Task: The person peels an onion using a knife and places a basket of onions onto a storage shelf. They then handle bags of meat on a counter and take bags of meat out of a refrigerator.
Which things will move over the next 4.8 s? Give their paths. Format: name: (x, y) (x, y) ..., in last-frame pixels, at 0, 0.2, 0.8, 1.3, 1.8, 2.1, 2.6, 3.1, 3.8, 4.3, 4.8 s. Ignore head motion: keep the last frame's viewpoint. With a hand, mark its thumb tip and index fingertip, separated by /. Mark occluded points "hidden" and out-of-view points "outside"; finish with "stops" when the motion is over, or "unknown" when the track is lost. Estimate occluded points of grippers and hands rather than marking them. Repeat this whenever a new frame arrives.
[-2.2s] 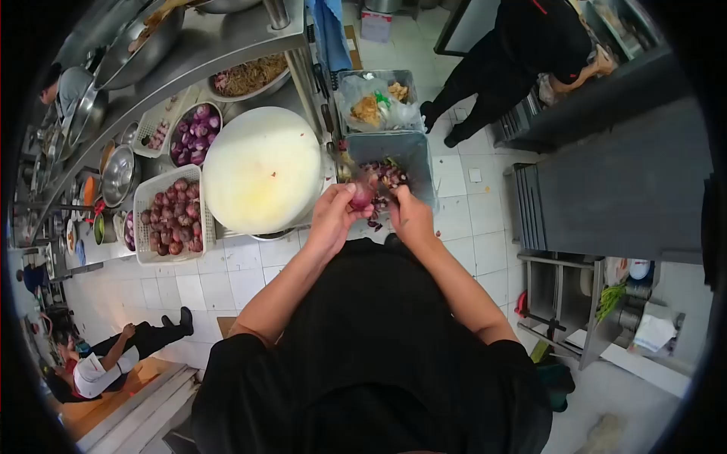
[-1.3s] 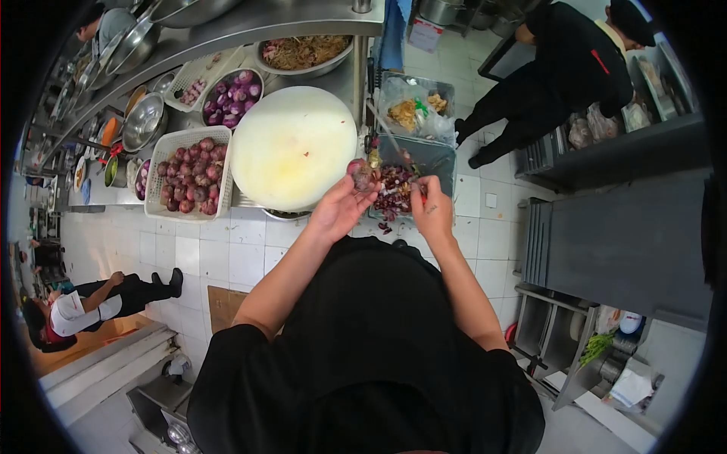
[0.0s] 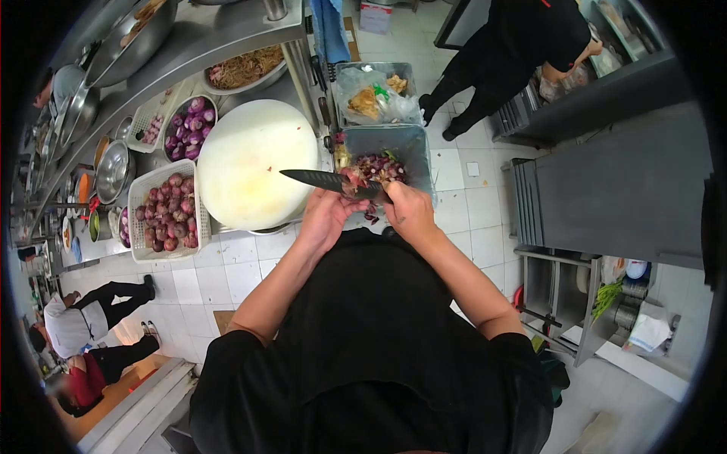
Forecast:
red onion: (353, 179) (365, 191) (350, 171) (321, 167) (319, 190) (322, 192) (305, 177) (319, 179) (326, 182) stops
chef's knife with red handle: (343, 184) (381, 168) (389, 149) (336, 154) (320, 158) (314, 160) (327, 142) (290, 193) (297, 183) (344, 159) (305, 197)
left hand: (337, 180)/(352, 173) (349, 183)/(361, 179) (329, 164)/(348, 155) (301, 170)/(323, 156) (312, 198)/(319, 164) (318, 206)/(321, 171) (296, 184)/(309, 160) (300, 189)/(323, 167) (304, 194)/(327, 172) (311, 177)/(336, 167) (313, 178)/(336, 166)
right hand: (389, 201)/(388, 190) (408, 201)/(411, 194) (401, 192)/(401, 185) (358, 200)/(364, 199) (354, 203)/(364, 201) (348, 201)/(358, 197) (357, 191)/(352, 160) (331, 229)/(334, 173) (336, 218)/(334, 177) (364, 189)/(372, 152) (351, 225)/(346, 178)

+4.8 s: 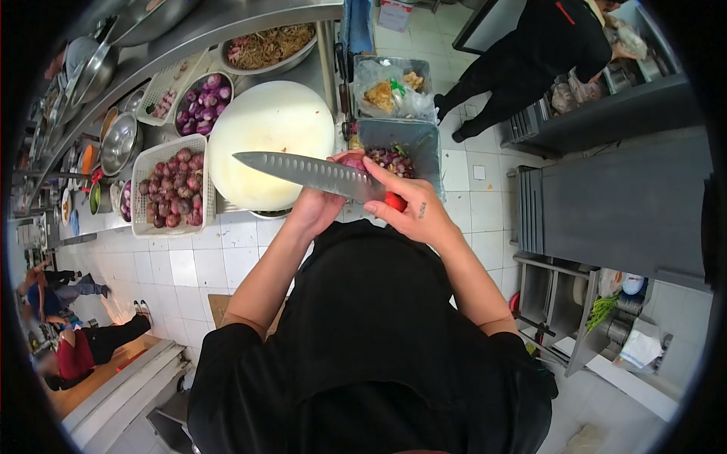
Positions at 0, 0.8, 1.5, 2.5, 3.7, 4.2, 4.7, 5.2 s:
chef's knife with red handle: (326, 177) (329, 165) (375, 144) (373, 134) (410, 128) (339, 156) (357, 147) (388, 123)
left hand: (334, 160)/(357, 150) (330, 161)/(348, 142) (345, 166)/(353, 138) (355, 159)/(364, 138) (343, 161)/(362, 149) stops
right hand: (370, 210)/(369, 162) (370, 203)/(373, 153) (388, 168)/(387, 144) (388, 169)/(392, 140) (421, 153)/(408, 163) (375, 192)/(382, 151) (385, 187)/(388, 154) (397, 165)/(398, 147)

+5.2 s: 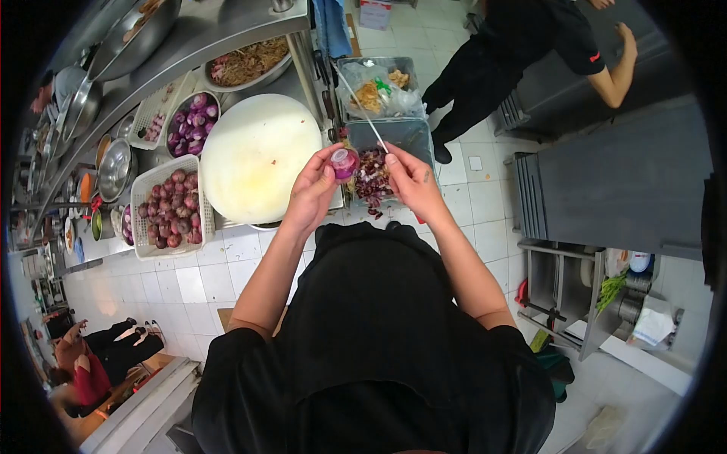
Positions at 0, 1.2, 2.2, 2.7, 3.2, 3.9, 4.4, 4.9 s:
chef's knife with red handle: (370, 125) (321, 165) (327, 154) (384, 132) (319, 156) (321, 155) (337, 144) (322, 150)
left hand: (333, 166)/(341, 145) (339, 176)/(333, 144) (346, 177)/(334, 140) (332, 168)/(329, 142) stops
right hand: (383, 166)/(383, 148) (357, 202)/(361, 158) (362, 190)/(360, 158) (395, 160)/(392, 148) (355, 192)/(360, 147) (359, 190)/(361, 145) (370, 180)/(373, 145) (356, 189)/(358, 150)

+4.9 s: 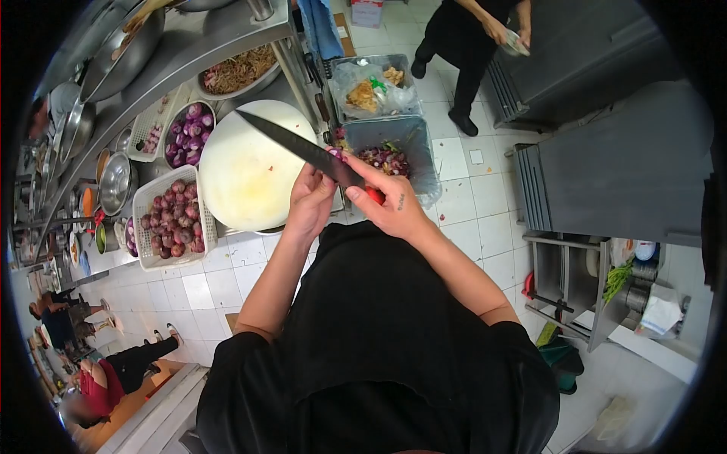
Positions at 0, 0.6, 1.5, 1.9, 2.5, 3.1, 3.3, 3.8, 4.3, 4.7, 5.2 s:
red onion: (334, 157) (335, 164) (340, 160) (336, 162) (342, 159) (332, 174) (341, 170) (338, 166) (335, 169) (342, 167) (322, 162)
chef's knife with red handle: (315, 157) (362, 140) (314, 166) (376, 130) (318, 166) (329, 153) (358, 127) (314, 173) (310, 174) (320, 166) (312, 136)
left hand: (331, 176)/(330, 149) (319, 169)/(335, 144) (337, 177)/(332, 142) (324, 163)/(337, 146) (327, 165)/(337, 143) (325, 171)/(334, 151) (328, 171)/(337, 151) (335, 175)/(334, 147) (338, 181)/(324, 146) (344, 181)/(333, 147) (328, 169)/(311, 142)
right hand: (350, 194)/(351, 154) (381, 165)/(382, 147) (351, 199)/(354, 155) (386, 157)/(386, 141) (358, 196)/(363, 148) (358, 187)/(358, 157) (378, 164)/(378, 147) (351, 205)/(356, 157) (349, 207)/(348, 161) (354, 201)/(354, 158) (344, 174)/(335, 149)

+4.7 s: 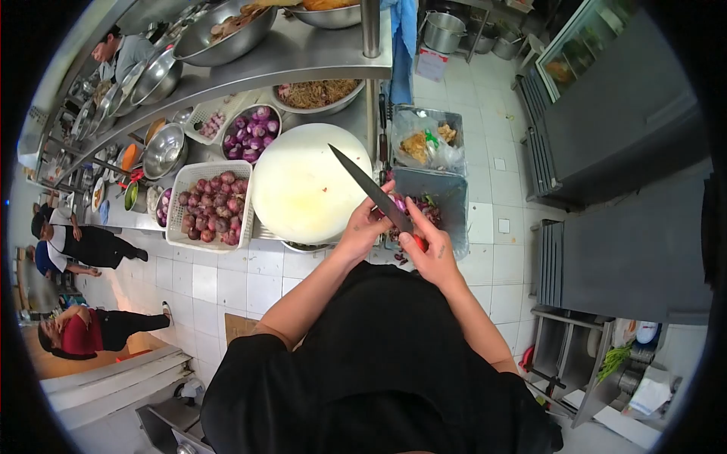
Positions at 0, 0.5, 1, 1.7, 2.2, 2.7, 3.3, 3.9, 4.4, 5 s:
red onion: (396, 205) (380, 196) (403, 214) (403, 201) (396, 203) (406, 208) (407, 199) (401, 203) (402, 209) (404, 203)
chef's knife with red handle: (381, 199) (378, 171) (408, 191) (413, 191) (381, 195) (446, 173) (397, 201) (433, 170) (399, 188) (392, 210)
left hand: (396, 218)/(392, 186) (383, 204)/(374, 176) (413, 222)/(398, 196) (395, 202)/(398, 187) (389, 210)/(389, 192) (406, 213)/(405, 190) (408, 213)/(402, 187) (395, 207)/(397, 186) (406, 212)/(398, 188) (404, 223)/(400, 191)
right hand: (402, 237)/(411, 200) (398, 212)/(395, 187) (433, 213)/(419, 204) (436, 226)/(442, 193) (399, 230)/(408, 196) (453, 192)/(445, 182) (431, 229)/(426, 194) (445, 200)/(442, 184) (425, 226)/(427, 192) (425, 239)/(425, 197)

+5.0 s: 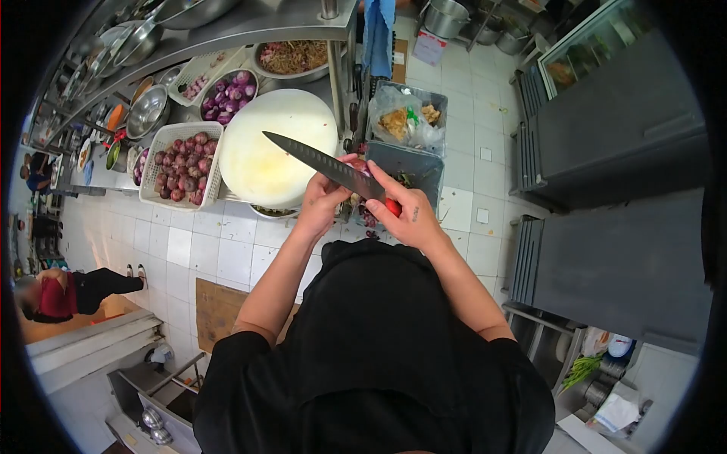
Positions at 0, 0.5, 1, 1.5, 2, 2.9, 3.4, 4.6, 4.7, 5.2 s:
red onion: (356, 168) (352, 173) (357, 168) (352, 168) (361, 160) (356, 172) (348, 177) (368, 166) (369, 167) (375, 168)
chef's knife with red handle: (338, 173) (398, 141) (341, 165) (368, 150) (355, 147) (339, 179) (354, 162) (373, 140) (385, 148) (363, 170)
left hand: (353, 188)/(353, 155) (351, 185)/(350, 155) (354, 187)/(351, 152) (352, 175)/(346, 152) (347, 163)/(351, 148) (358, 188)/(351, 153) (358, 184)/(351, 158) (360, 164)/(366, 149) (358, 162)/(365, 150) (369, 173)/(367, 154)
right hand: (371, 206)/(376, 162) (403, 167)/(397, 150) (371, 200)/(376, 160) (375, 182)/(376, 157) (380, 191)/(389, 154) (375, 213)/(381, 167) (378, 201)/(377, 172) (395, 192)/(389, 169) (402, 187)/(399, 164) (390, 205)/(399, 165)

